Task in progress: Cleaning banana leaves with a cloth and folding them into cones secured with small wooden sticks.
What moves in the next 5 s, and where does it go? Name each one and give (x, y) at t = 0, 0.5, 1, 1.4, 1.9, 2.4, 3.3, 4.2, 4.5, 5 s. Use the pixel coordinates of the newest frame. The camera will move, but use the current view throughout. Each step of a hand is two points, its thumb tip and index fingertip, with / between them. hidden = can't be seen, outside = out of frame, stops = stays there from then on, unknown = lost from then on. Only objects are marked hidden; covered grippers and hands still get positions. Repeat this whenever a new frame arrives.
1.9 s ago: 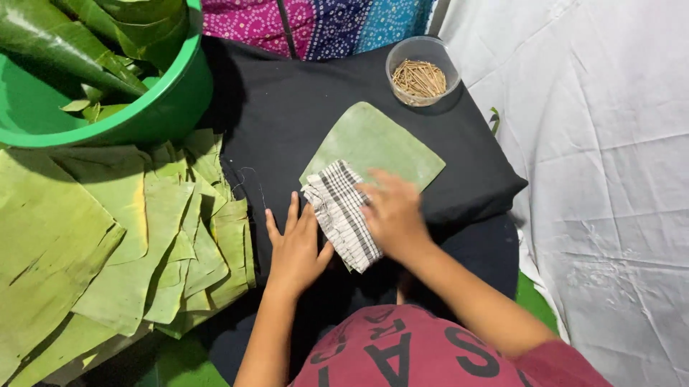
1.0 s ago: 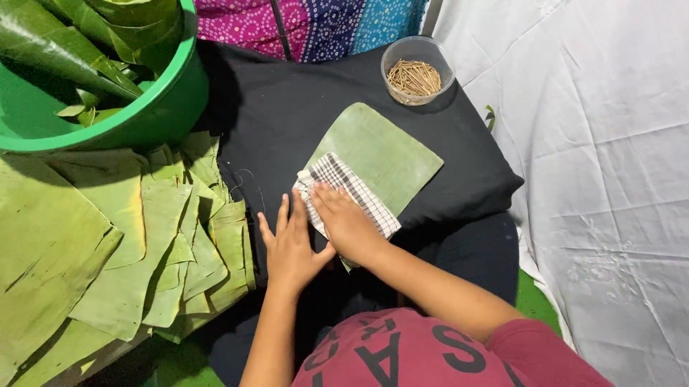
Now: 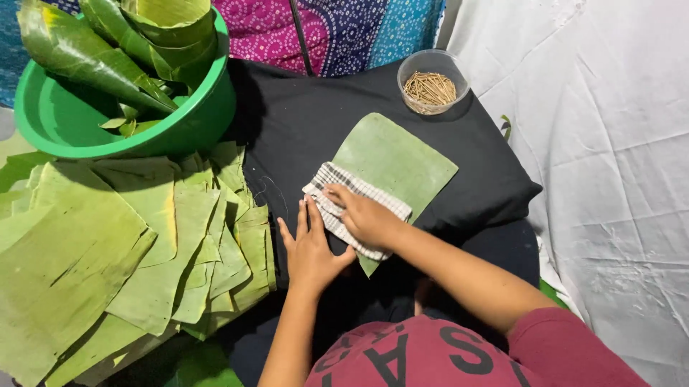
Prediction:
white checked cloth: (355, 209) (387, 136) (376, 185) (469, 164) (477, 161) (477, 161) (443, 136) (437, 163) (380, 185) (474, 183)
banana leaf piece: (380, 177) (380, 177) (380, 177) (380, 177) (380, 177) (414, 213) (413, 193) stops
left hand: (351, 249)/(309, 196) (351, 250)/(328, 199) (351, 249)/(335, 200) (353, 255)/(358, 221) (355, 291)/(367, 247) (309, 212)/(311, 208) (342, 225)/(326, 198) (346, 227)/(302, 182) (348, 228)/(303, 183) (349, 232)/(337, 196)
right hand: (348, 213)/(328, 185) (376, 140)/(370, 120) (364, 185)/(352, 163) (463, 168)/(445, 142) (447, 230)/(417, 200) (511, 162)/(507, 153) (479, 112)/(486, 110) (418, 166)/(421, 139) (357, 195)/(352, 168) (458, 183)/(446, 165)

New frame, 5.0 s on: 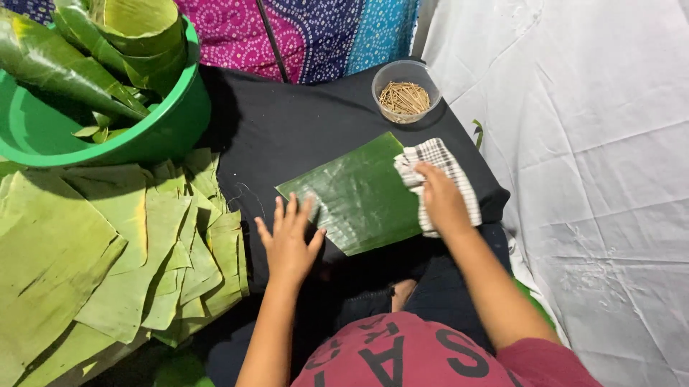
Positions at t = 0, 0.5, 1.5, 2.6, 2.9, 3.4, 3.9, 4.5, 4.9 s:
white checked cloth: (439, 185) (435, 170) stops
banana leaf piece: (363, 195) (353, 208) (334, 246) (333, 249) (332, 256) (342, 235) (331, 256) (337, 253) (344, 249)
left hand: (323, 234)/(311, 199) (333, 256)/(341, 239) (299, 252)/(284, 226) (308, 293)/(311, 246) (314, 288)/(307, 257) (305, 289)/(310, 263) (322, 297)/(316, 258) (334, 282)/(318, 254) (351, 300)/(338, 270)
right hand: (429, 186)/(417, 169) (393, 191)/(390, 165) (360, 185)/(363, 166) (348, 246)/(346, 244) (345, 236)/(333, 233) (354, 221)/(343, 175) (329, 239)/(304, 228) (358, 259)/(333, 197) (349, 245)/(317, 212)

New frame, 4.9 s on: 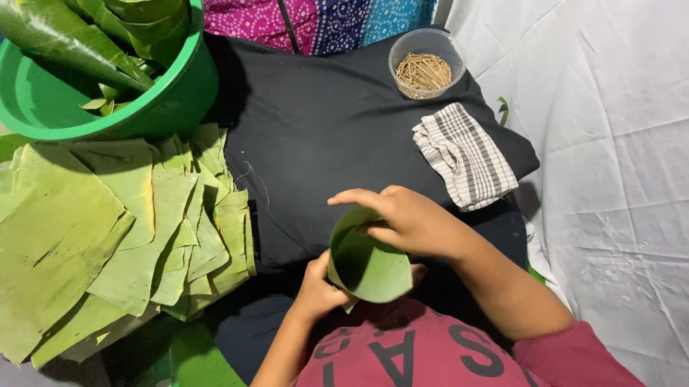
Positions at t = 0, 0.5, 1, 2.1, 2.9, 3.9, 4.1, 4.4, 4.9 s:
banana leaf piece: (366, 256) (369, 239) (369, 252) (374, 250) (362, 244) (361, 246) (365, 262) (370, 275) (336, 213)
left hand: (365, 286)/(352, 256) (354, 287)/(352, 242) (357, 277)/(355, 243) (342, 279)/(352, 251) (343, 279)/(354, 268) (336, 257)/(326, 237) (338, 255)/(323, 240) (353, 257)/(343, 244) (370, 282)/(352, 255)
right hand: (366, 234)/(332, 198) (378, 237)/(353, 173) (369, 217)/(341, 179) (370, 209)/(376, 215) (377, 216)/(372, 214) (374, 221)/(358, 187) (373, 222)/(363, 210) (370, 224)/(357, 220) (388, 181)/(374, 154)

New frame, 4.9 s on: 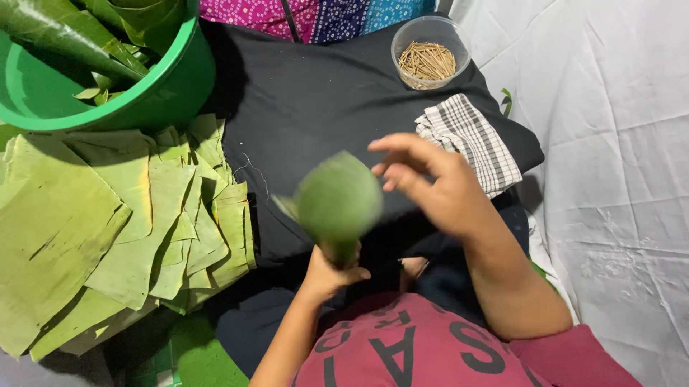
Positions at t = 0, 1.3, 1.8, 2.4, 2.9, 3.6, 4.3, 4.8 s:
banana leaf piece: (336, 206) (309, 176) (343, 195) (375, 216) (302, 183) (301, 169) (320, 195) (375, 154)
left hand: (370, 276)/(352, 249) (346, 222)/(323, 200) (339, 243)/(318, 211) (345, 253)/(330, 223) (327, 230)/(336, 223) (340, 224)/(259, 200) (391, 214)/(397, 194) (386, 167)/(389, 144)
right hand: (390, 173)/(375, 146) (360, 226)/(353, 219) (382, 147)/(378, 108) (397, 180)/(392, 185) (362, 206)/(354, 203) (363, 228)/(357, 235) (404, 204)/(402, 220) (441, 89)/(440, 86)

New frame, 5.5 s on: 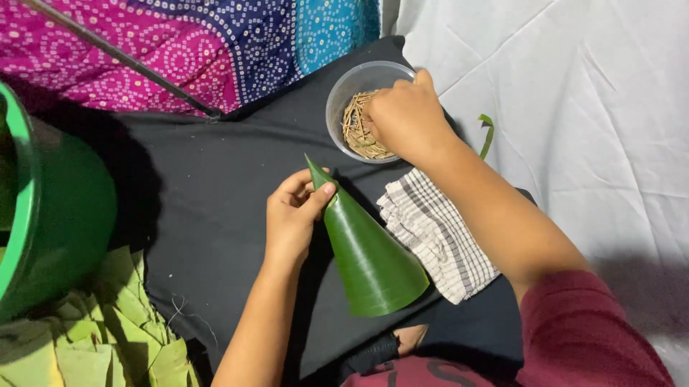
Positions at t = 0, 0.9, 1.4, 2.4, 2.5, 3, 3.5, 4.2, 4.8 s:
banana leaf piece: (366, 249) (337, 280) (338, 260) (308, 260) (311, 259) (303, 260) (293, 264) (310, 272) (331, 307)
small wooden stick: hidden hidden (364, 274) (345, 321) (345, 320) (342, 323) (347, 323) hidden hidden
left hand: (329, 189)/(326, 174) (273, 322)/(283, 308) (301, 313)/(293, 286) (327, 318)/(299, 296) (327, 318)/(299, 296) (325, 316)/(297, 297) (333, 325)/(286, 304) (310, 309)/(246, 241) (354, 343)/(360, 316)
right hand: (379, 117)/(382, 126) (378, 117)/(380, 117) (363, 287)/(365, 273) (352, 327)/(350, 324) (351, 326)/(350, 322) (348, 327)/(344, 322) (355, 327)/(352, 318) (371, 339)/(366, 330) (387, 369)/(386, 371)

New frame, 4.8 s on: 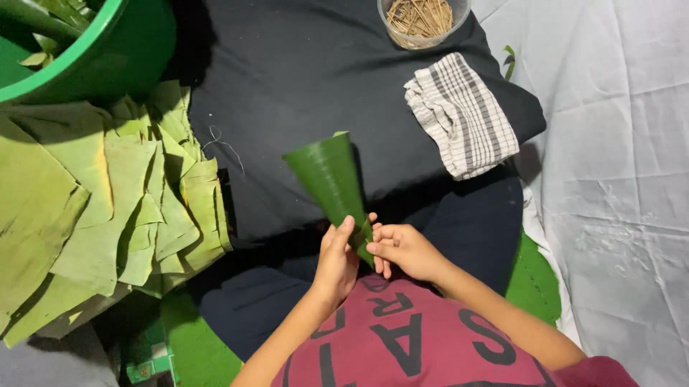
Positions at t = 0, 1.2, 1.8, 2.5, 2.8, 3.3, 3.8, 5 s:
banana leaf piece: (334, 190) (270, 305) (371, 318) (272, 199) (270, 118) (274, 115) (282, 116) (291, 119)
left hand: (349, 218)/(356, 207) (361, 276)/(332, 221) (342, 243)/(364, 232) (334, 202)/(336, 195) (346, 185)/(253, 152) (334, 171)/(237, 153) (326, 166)/(273, 139) (350, 176)/(341, 158)
right hand: (372, 248)/(371, 251) (353, 239)/(348, 240) (344, 242)/(349, 240) (343, 220)/(340, 218) (345, 193)/(344, 188) (345, 194)/(344, 189) (338, 188)/(339, 185) (350, 184)/(346, 183)

